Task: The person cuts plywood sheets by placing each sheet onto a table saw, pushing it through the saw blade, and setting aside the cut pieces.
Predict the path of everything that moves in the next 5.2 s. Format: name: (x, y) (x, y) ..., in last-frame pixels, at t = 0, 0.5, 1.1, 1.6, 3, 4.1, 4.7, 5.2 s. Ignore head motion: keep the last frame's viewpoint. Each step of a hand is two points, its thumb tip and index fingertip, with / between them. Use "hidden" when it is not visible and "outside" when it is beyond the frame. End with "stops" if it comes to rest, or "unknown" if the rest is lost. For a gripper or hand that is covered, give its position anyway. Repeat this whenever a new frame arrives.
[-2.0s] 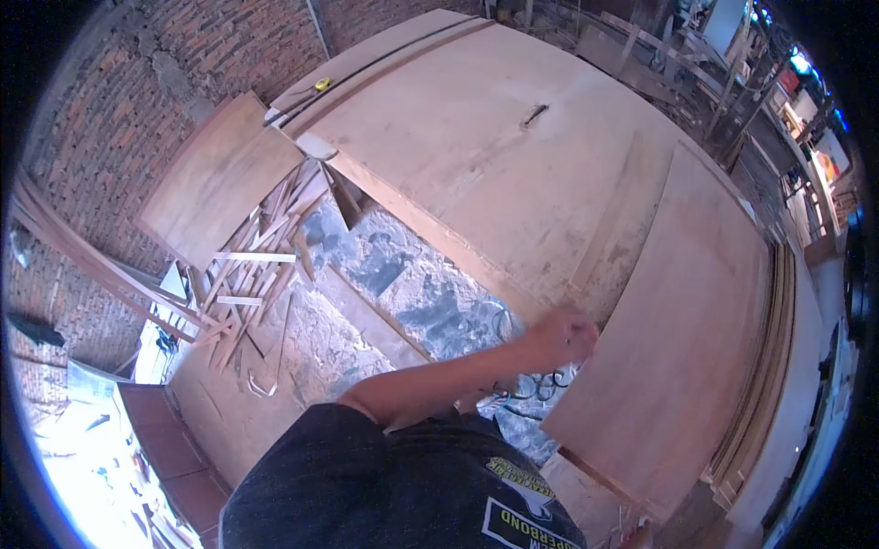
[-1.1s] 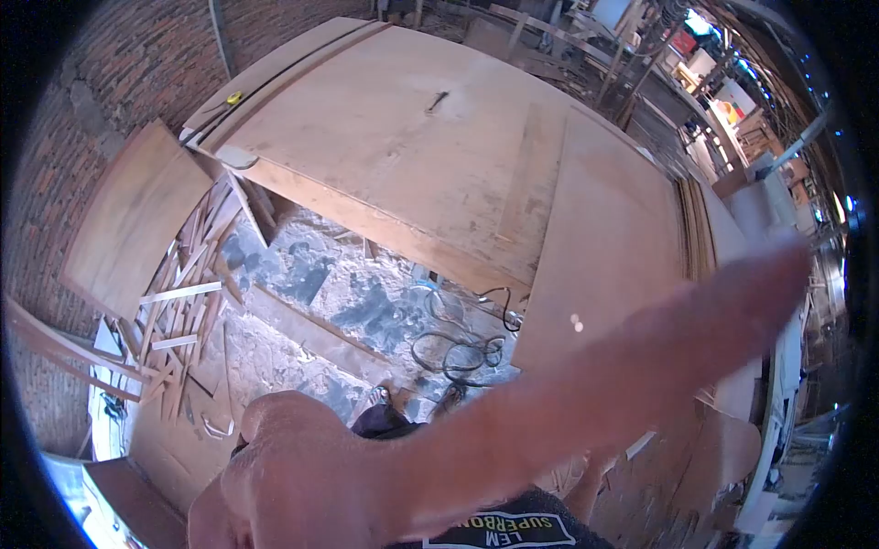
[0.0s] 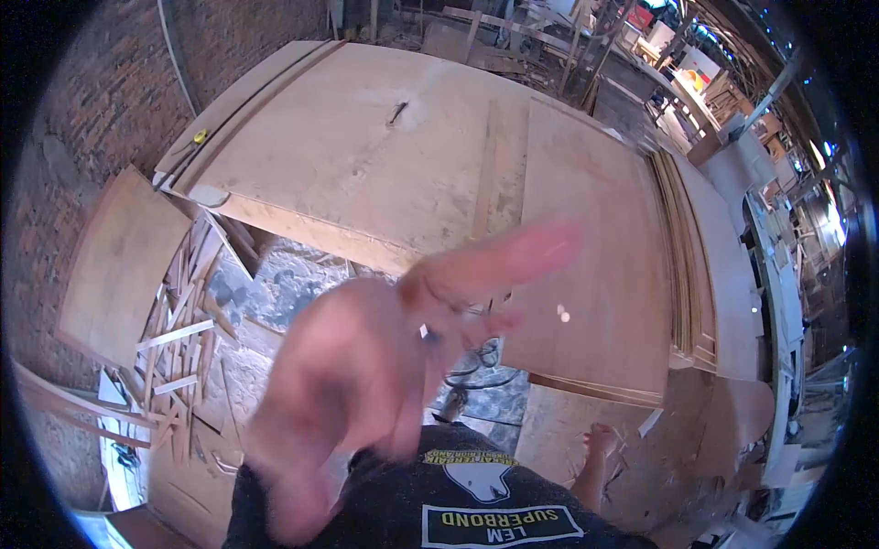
large plywood sheet: (724, 261) (724, 261) (724, 261) (732, 289) (673, 353) (629, 361) (532, 329) (524, 310)
left hand: (356, 420)/(449, 288) (449, 379)/(445, 376) (572, 343)/(566, 342) (587, 360)/(580, 360) (584, 373)/(582, 373) (506, 396)/(482, 409) (368, 402)/(357, 417) outside/(385, 501)
right hand: (592, 426)/(594, 427) (581, 475)/(583, 481) (721, 394)/(713, 396) (720, 366)/(716, 373) (697, 475)/(700, 477) (652, 490)/(642, 496) (597, 455)/(588, 467) (583, 447)/(571, 452)

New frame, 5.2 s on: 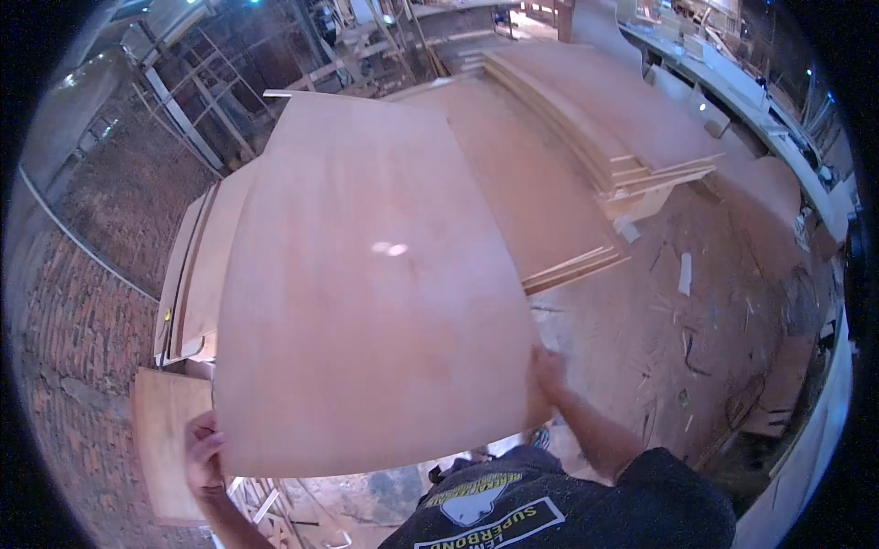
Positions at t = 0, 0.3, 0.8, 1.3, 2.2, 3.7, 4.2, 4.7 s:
large plywood sheet: (368, 274) (400, 245) (766, 220) (706, 180) (690, 223) (458, 312) stops
left hand: (220, 439)/(225, 415) (183, 501)/(189, 379) (748, 272)/(675, 205) (508, 346)/(511, 367) (527, 358)/(535, 362) (366, 436)/(361, 448) (362, 442)/(365, 450) (361, 511)/(385, 507)
right hand: (536, 349)/(537, 361) (542, 348)/(549, 340) (736, 384)/(749, 263) (782, 304)/(781, 268) (837, 340)/(841, 294) (624, 434)/(622, 421) (626, 419)/(621, 413) (623, 416)/(630, 402)

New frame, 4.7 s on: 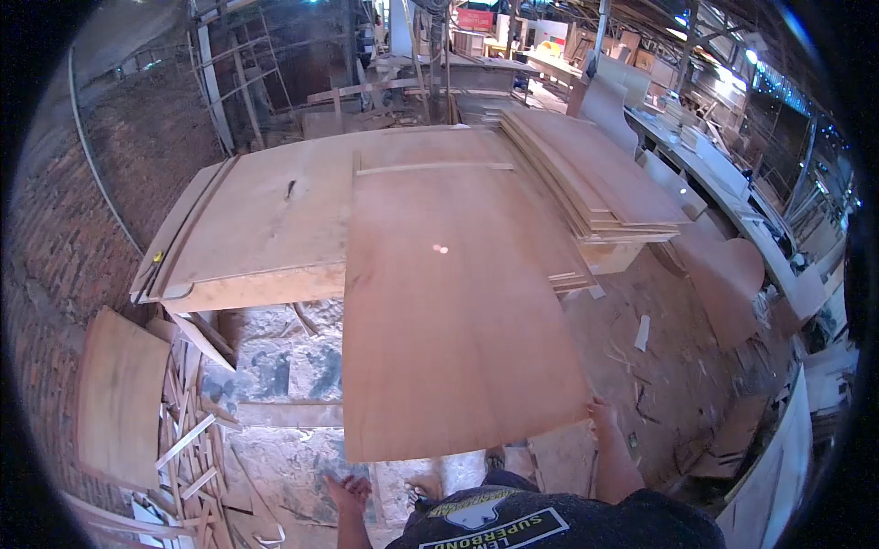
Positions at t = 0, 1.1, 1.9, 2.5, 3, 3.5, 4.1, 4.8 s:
large plywood sheet: (453, 302) (474, 309) (396, 443) (354, 411) (256, 389) (188, 385) (189, 348) (191, 351)
left hand: (328, 474)/(353, 475) (465, 458)/(467, 454) outside outside (217, 547)/outside (170, 522)/(182, 531) (168, 493)/(177, 499) (188, 496)/(195, 498)
right hand: (586, 404)/(592, 396) (568, 392)/(551, 398) (537, 478)/(518, 476) (479, 359)/(466, 351) (363, 339)/(353, 333) (270, 333)/(268, 329) (252, 311)/(252, 313) (251, 327)/(262, 306)

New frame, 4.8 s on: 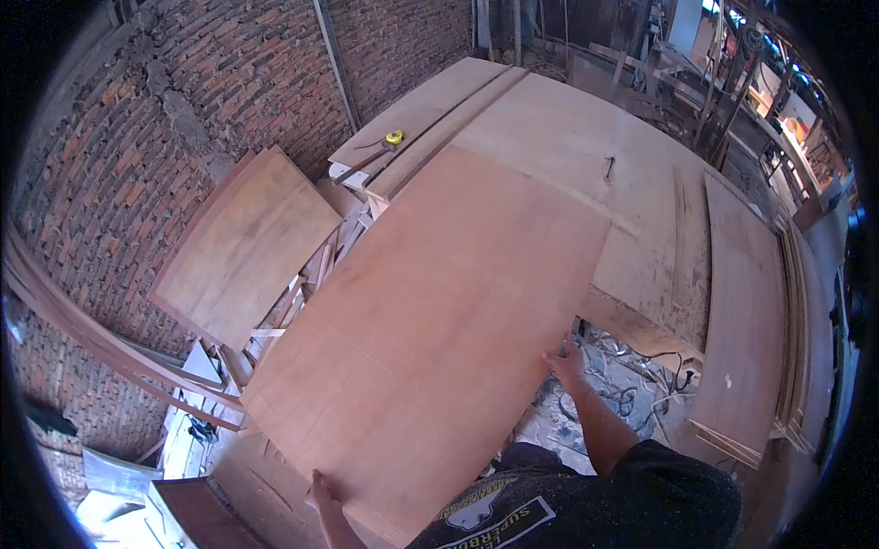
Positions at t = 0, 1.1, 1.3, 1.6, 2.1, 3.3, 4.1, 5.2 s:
large plywood sheet: (426, 323) (462, 286) (465, 281) (474, 272) (484, 257) (511, 228) (505, 243) (538, 191)
left hand: (315, 470)/(323, 475) (323, 442)/(334, 446) (323, 439)/(338, 442) (329, 431)/(345, 434) (339, 415)/(355, 418) (378, 370)/(389, 373) (416, 387)/(431, 389) (467, 311)/(481, 316)
right hand: (544, 356)/(566, 331) (555, 328)/(578, 301) (560, 322)/(582, 295) (564, 310)/(585, 284) (571, 296)/(591, 274) (589, 258)/(611, 248) (514, 390)/(498, 397) (545, 324)/(537, 337)

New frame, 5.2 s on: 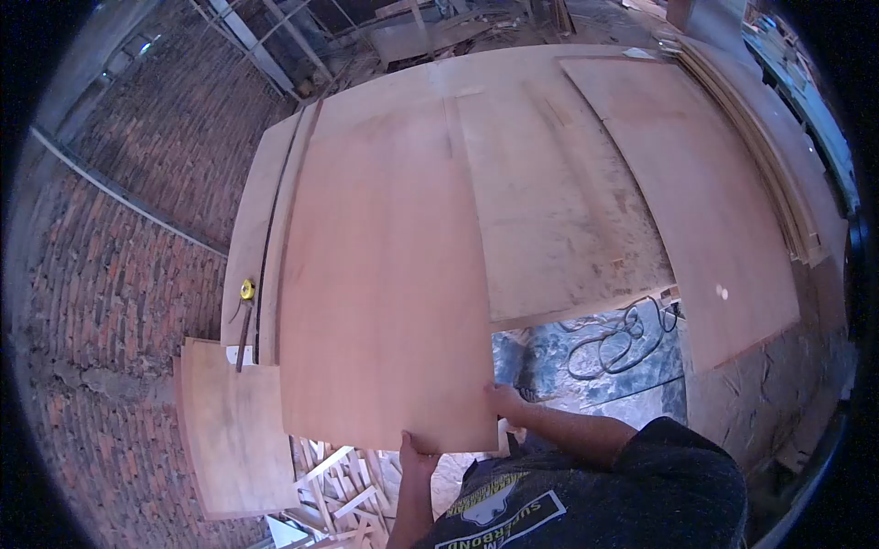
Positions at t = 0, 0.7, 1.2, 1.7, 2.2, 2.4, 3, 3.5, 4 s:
large plywood sheet: (385, 261) (363, 247) (356, 246) (363, 229) (363, 199) (362, 186) (335, 176) (343, 170) (349, 149)
left hand: (402, 432)/(419, 422) (416, 412)/(424, 418) (376, 413)/(356, 372) (375, 398)/(359, 358) (373, 346)/(358, 308) (373, 322)/(360, 285) (362, 291)/(350, 257) (356, 283)/(346, 256) (358, 245)/(349, 219)
right hand: (481, 390)/(485, 397) (481, 346)/(490, 346) (472, 413)/(476, 383) (473, 395)/(476, 367) (473, 334)/(474, 309) (474, 306)/(472, 282) (395, 283)/(394, 259) (381, 275)/(377, 255) (380, 228)/(378, 216)

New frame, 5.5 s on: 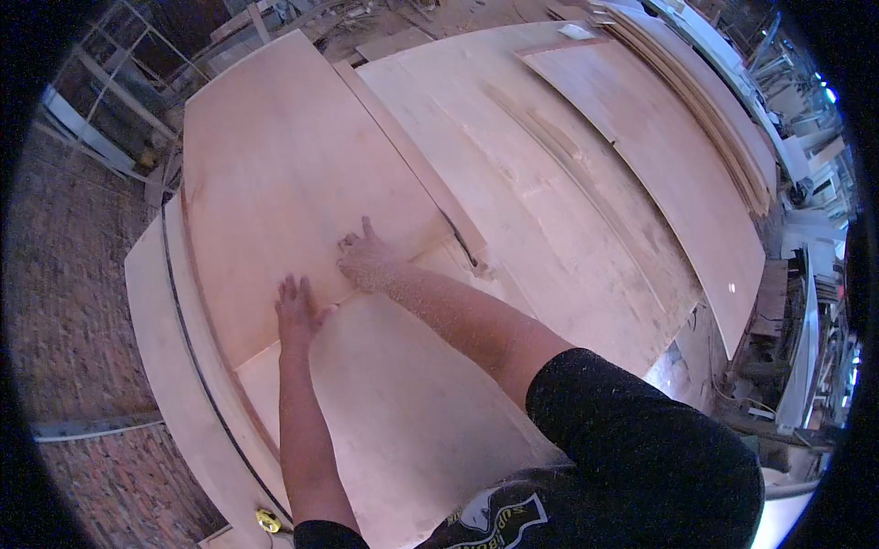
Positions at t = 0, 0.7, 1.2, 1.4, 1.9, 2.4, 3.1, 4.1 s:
large plywood sheet: (295, 172) (286, 157) (277, 154) (276, 148) (278, 192) (366, 367) outside (644, 537)
left hand: (333, 308)/(301, 278) (292, 297)/(260, 270) (240, 272)/(227, 245) (233, 270)/(225, 244) (253, 354)/(232, 320) (428, 499)/(391, 486) (557, 547)/(537, 530) (571, 468)/(577, 453)
right hand: (361, 277)/(349, 266) (336, 240)/(327, 225) (326, 202)/(335, 206) (333, 154)/(327, 163) (392, 205)/(387, 205) (555, 524)/(546, 490) outside unknown

